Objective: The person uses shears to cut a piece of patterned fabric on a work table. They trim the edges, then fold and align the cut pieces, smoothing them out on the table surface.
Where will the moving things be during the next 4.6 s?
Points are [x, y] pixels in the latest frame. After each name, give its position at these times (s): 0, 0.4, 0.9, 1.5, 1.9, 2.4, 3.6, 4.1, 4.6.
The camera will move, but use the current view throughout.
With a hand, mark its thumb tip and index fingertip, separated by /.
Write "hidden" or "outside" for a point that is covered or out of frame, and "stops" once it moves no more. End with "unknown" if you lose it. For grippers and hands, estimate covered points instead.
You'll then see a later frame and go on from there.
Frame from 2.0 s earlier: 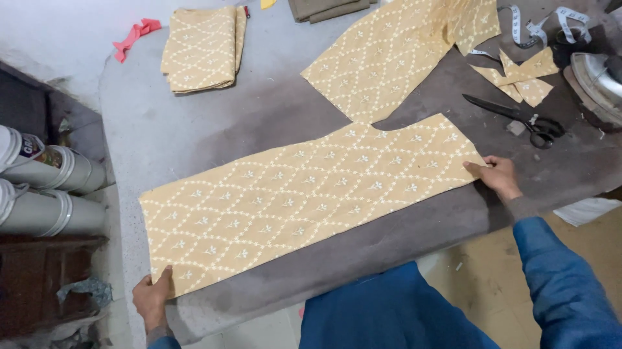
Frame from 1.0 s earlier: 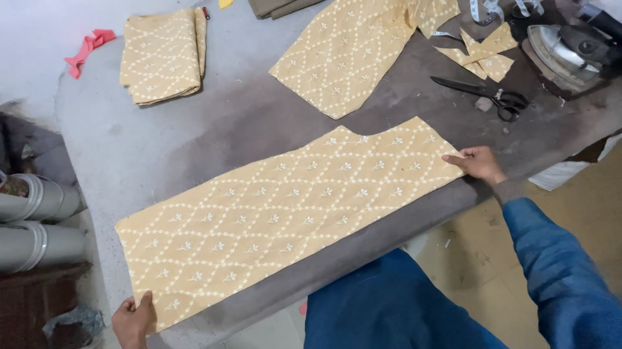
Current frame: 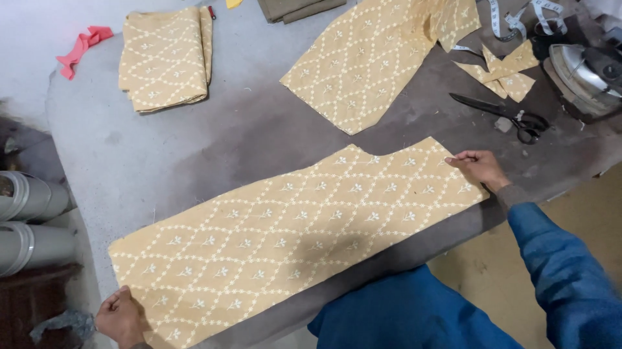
beige patterned fabric panel: [292, 236] [294, 239] [303, 234] [325, 227] [326, 227] [325, 227] [325, 227] [323, 224] [328, 221]
left hand: [129, 287]/[128, 294] [227, 210]/[222, 201] [358, 161]/[349, 153] [369, 157]/[366, 151] [366, 155]/[362, 145] [370, 156]/[363, 148] [365, 149]/[362, 139] [365, 144]/[363, 135] [364, 142]/[359, 132]
right hand: [448, 161]/[452, 163] [438, 156]/[446, 149] [450, 153]/[453, 148] [400, 162]/[397, 156] [406, 159]/[413, 161] [424, 160]/[435, 159] [455, 152]/[465, 159] [450, 144]/[450, 139] [447, 134]/[451, 132]

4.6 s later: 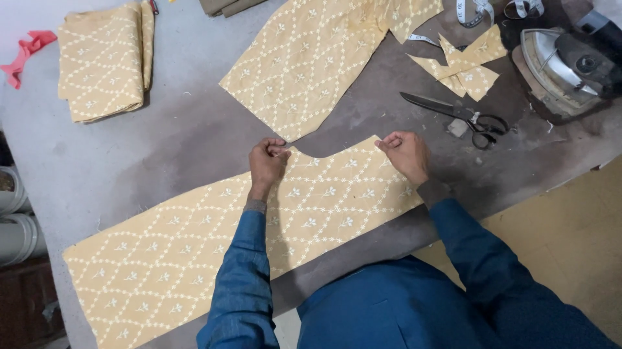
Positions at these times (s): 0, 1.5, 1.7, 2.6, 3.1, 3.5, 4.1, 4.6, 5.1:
beige patterned fabric panel: [267, 231] [249, 231] [252, 229] [258, 242] stops
beige patterned fabric panel: [309, 60] [309, 60] [309, 60] [309, 60] [309, 60] [309, 60] [309, 60] [309, 60] [314, 45]
left hand: [290, 155]/[285, 144] [76, 258]/[74, 251] [65, 256]/[57, 247] [134, 287]/[99, 270] [278, 257]/[255, 224] [324, 240]/[296, 207] [161, 293]/[129, 295] [219, 157]/[222, 159] [235, 77]/[218, 79]
right hand: [377, 146]/[383, 143] [254, 211]/[257, 170] [252, 214]/[254, 173] [253, 219]/[255, 178] [306, 224]/[326, 185] [350, 210]/[370, 166] [357, 206]/[370, 162] [348, 206]/[359, 164] [349, 220]/[363, 199]

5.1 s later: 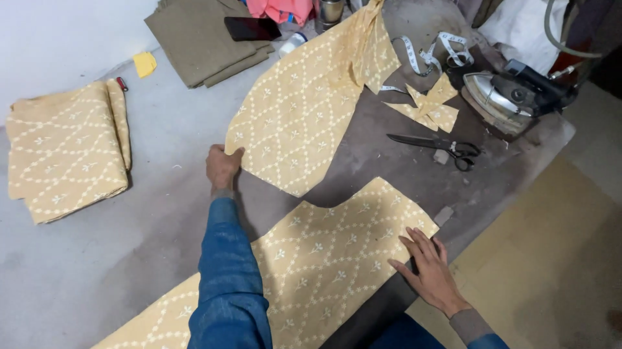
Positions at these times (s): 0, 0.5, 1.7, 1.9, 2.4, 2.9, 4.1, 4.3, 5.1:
beige patterned fabric panel: [306, 105] [275, 129] [248, 257] [247, 257] [245, 255] [224, 276] [272, 329] [279, 314] [272, 311]
left hand: [241, 145]/[219, 150] [186, 147]/[175, 133] outside outside outside/[161, 348] outside outside outside outside
right hand: [394, 264]/[398, 240] [349, 208]/[367, 180] [322, 189]/[332, 190] [325, 191]/[340, 191] [309, 180]/[302, 173] [280, 157]/[285, 154] [404, 230]/[411, 212] [395, 216]/[394, 199] [391, 196]/[397, 195]

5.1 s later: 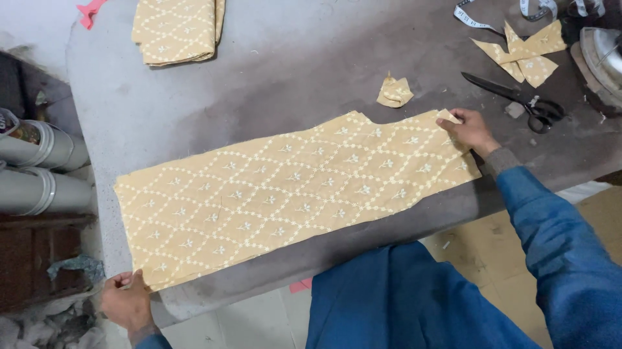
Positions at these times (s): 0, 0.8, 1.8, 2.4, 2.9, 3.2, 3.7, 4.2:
left hand: [138, 271]/[131, 278] [157, 266]/[151, 282] [153, 277]/[156, 284] [149, 286]/[148, 292] [176, 251]/[141, 256] [296, 207]/[269, 185] [273, 214]/[240, 198] [204, 252]/[168, 241]

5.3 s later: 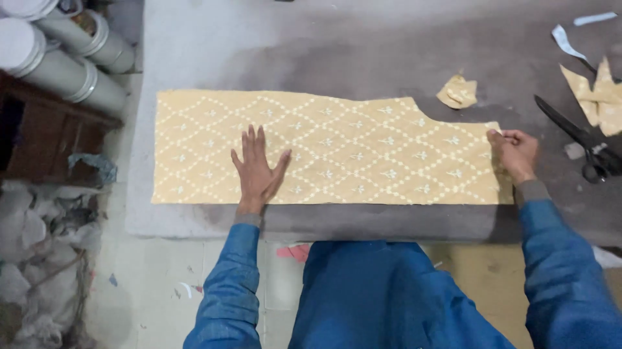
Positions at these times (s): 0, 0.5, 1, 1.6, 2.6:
beige patterned fabric panel: [330, 152] [336, 150] [361, 152] [362, 149] [361, 154]
left hand: [286, 157]/[259, 131] [376, 167]/[345, 143] [444, 176]/[402, 154] [426, 178]/[408, 173] [396, 203]/[390, 208]
right hand: [492, 134]/[498, 140] [497, 134]/[499, 132] [513, 132]/[510, 129] [517, 133]/[515, 129] [512, 141]/[512, 140]

